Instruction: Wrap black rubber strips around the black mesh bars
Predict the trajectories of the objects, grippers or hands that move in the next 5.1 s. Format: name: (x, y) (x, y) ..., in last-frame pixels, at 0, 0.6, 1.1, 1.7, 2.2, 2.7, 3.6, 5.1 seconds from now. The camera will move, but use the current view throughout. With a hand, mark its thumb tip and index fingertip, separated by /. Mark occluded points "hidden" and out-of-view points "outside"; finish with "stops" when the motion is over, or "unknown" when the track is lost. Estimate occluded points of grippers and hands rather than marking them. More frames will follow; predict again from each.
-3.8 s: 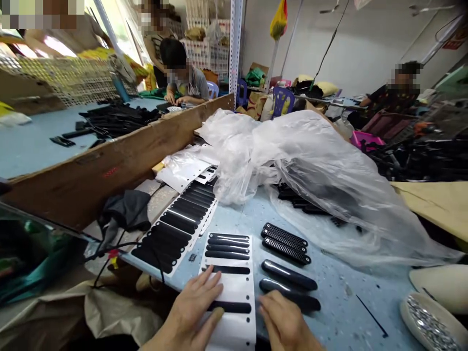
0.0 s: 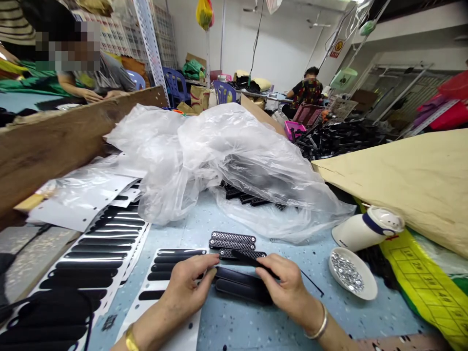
white backing sheet: (165, 307) (165, 307) (165, 307) (165, 307) (165, 307) (165, 307) (165, 307) outside
black rubber strip: (247, 258) (238, 255) (232, 264) (231, 266) (231, 264) (233, 263) (237, 263) (239, 267)
black rubber strip: (155, 294) (155, 294) (155, 294) (155, 294) (155, 294) (155, 294) (155, 294) outside
black mesh bar: (242, 255) (242, 255) (233, 269) (232, 271) (231, 269) (233, 268) (237, 266) (239, 269)
left hand: (213, 267)/(221, 262) (215, 259)/(220, 252) (215, 266)/(220, 263) (215, 267)/(220, 264) (216, 265)/(225, 263) stops
right hand: (260, 267)/(253, 264) (258, 261)/(252, 259) (249, 264)/(241, 264) (244, 265)/(238, 264) (244, 265)/(239, 263) (246, 264)/(241, 262) (259, 261)/(258, 261) outside

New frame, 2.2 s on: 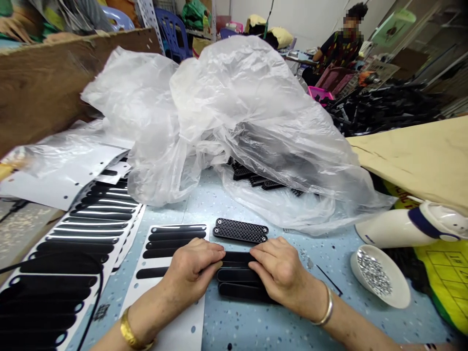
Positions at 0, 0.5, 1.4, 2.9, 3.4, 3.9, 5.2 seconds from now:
white backing sheet: (168, 290) (168, 290) (168, 290) (161, 337) (165, 326) (170, 315) (158, 282)
black rubber strip: (157, 273) (157, 273) (157, 273) outside (189, 313) (224, 265) (241, 234)
right hand: (254, 261)/(247, 257) (256, 261)/(250, 257) (270, 256)/(269, 254) outside unknown

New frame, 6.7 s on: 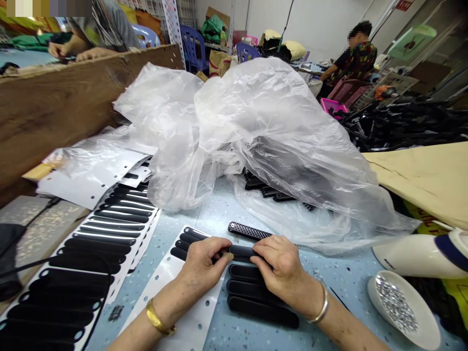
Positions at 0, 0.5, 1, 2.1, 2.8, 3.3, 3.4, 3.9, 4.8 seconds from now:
black rubber strip: (243, 251) (242, 251) (244, 251) (250, 250) (253, 252) (260, 253) (261, 253) (260, 254) (255, 258)
black mesh bar: (243, 253) (242, 253) (243, 253) (249, 252) (251, 254) (258, 254) (259, 254) (258, 256) (255, 260)
left hand: (230, 252)/(234, 248) (229, 253)/(236, 244) (232, 253)/(242, 249) (231, 254)/(243, 249) (234, 254)/(245, 249) (233, 253)/(244, 248) (233, 253)/(244, 249) (236, 255)/(246, 254) (224, 253)/(234, 242)
right hand: (255, 254)/(251, 257) (254, 254)/(250, 256) (253, 255)/(250, 256) (268, 260)/(259, 255) (275, 262)/(264, 255) (297, 259)/(289, 258) (291, 253)/(285, 260) (263, 253)/(277, 260) (310, 262)/(296, 248)

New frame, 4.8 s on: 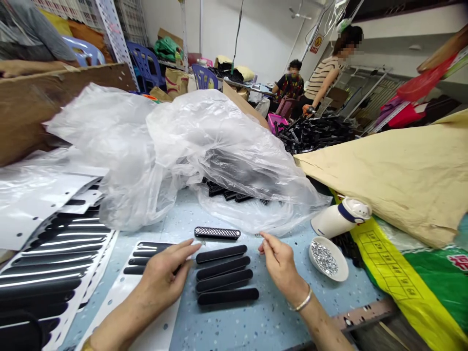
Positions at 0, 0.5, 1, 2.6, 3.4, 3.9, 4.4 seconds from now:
white backing sheet: (139, 300) (115, 339) outside hidden (162, 289) stops
black rubber strip: (139, 270) (139, 270) (139, 270) hidden (210, 251) (231, 233) (213, 239)
left hand: (188, 258)/(198, 246) (87, 297)/(81, 297) outside/(112, 333) unknown
right hand: (262, 246)/(252, 238) outside unknown

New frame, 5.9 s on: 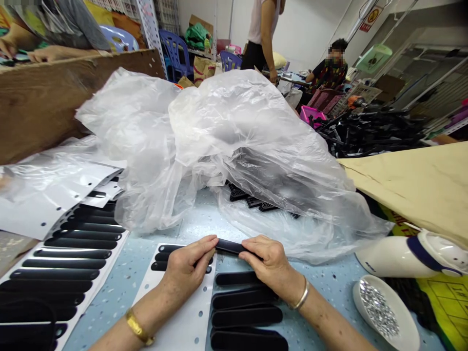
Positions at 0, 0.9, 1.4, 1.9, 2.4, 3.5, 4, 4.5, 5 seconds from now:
black rubber strip: (244, 296) (244, 296) (244, 296) (247, 308) (246, 309) hidden hidden hidden hidden
black rubber strip: (231, 247) (238, 246) (243, 266) (245, 287) (240, 285) hidden hidden hidden hidden
black mesh bar: (244, 298) (244, 298) (244, 298) (244, 313) (244, 316) (238, 329) (243, 304) (242, 294) (234, 291)
black mesh bar: (240, 280) (240, 280) (240, 280) (244, 297) (242, 300) (236, 311) (230, 288) stops
black mesh bar: (231, 250) (238, 249) (243, 269) (247, 292) (242, 292) (236, 276) (236, 276) (236, 276) (235, 271)
black mesh bar: (247, 317) (247, 317) (247, 317) (244, 331) (247, 335) outside (246, 325) (241, 317) (236, 309)
black mesh bar: (249, 340) (249, 340) (249, 340) (244, 348) (247, 349) outside outside outside (229, 330)
left hand: (211, 250)/(220, 241) (214, 250)/(219, 239) (202, 255)/(204, 224) (203, 350)/(231, 274) outside/(221, 275) unknown
right hand: (241, 252)/(236, 253) (259, 244)/(258, 249) (263, 260)/(261, 252) outside/(268, 285) outside/(267, 295) (252, 308)/(270, 349) (249, 275)/(269, 307) (271, 332)/(269, 293) (259, 258)/(252, 248)

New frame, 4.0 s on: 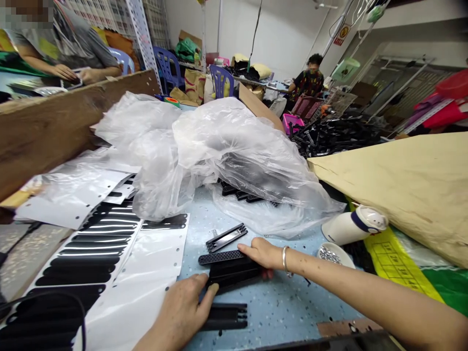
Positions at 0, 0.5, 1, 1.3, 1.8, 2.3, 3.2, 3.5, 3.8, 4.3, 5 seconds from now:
white backing sheet: (139, 285) (139, 285) (139, 285) (139, 285) (139, 285) (139, 285) (139, 285) (139, 285) (136, 310) outside outside
black rubber strip: (163, 226) (163, 226) (163, 226) (163, 226) (163, 226) (163, 226) (163, 226) (163, 226) (163, 226) (163, 226) outside
black mesh bar: (227, 238) (227, 238) (225, 238) (222, 239) (217, 254) (223, 250) (227, 250) stops
black mesh bar: (235, 280) (232, 277) (228, 272) (228, 272) (228, 272) (228, 276) (231, 278) (229, 280) stops
black mesh bar: (222, 316) (220, 311) (223, 285) (227, 283) (226, 277) (228, 289) (231, 290) (229, 292) (230, 296) stops
left hand: (212, 283)/(208, 294) (206, 310)/(209, 283) (204, 294)/(204, 297) (197, 288)/(204, 278) (202, 257)/(206, 254) (205, 264)/(207, 244) (204, 260)/(205, 241) (201, 291)/(201, 261) (164, 299)/(167, 270) outside outside
right hand: (237, 246)/(253, 268) (253, 283)/(253, 260) (245, 235)/(240, 229) (237, 245)/(235, 229) unknown

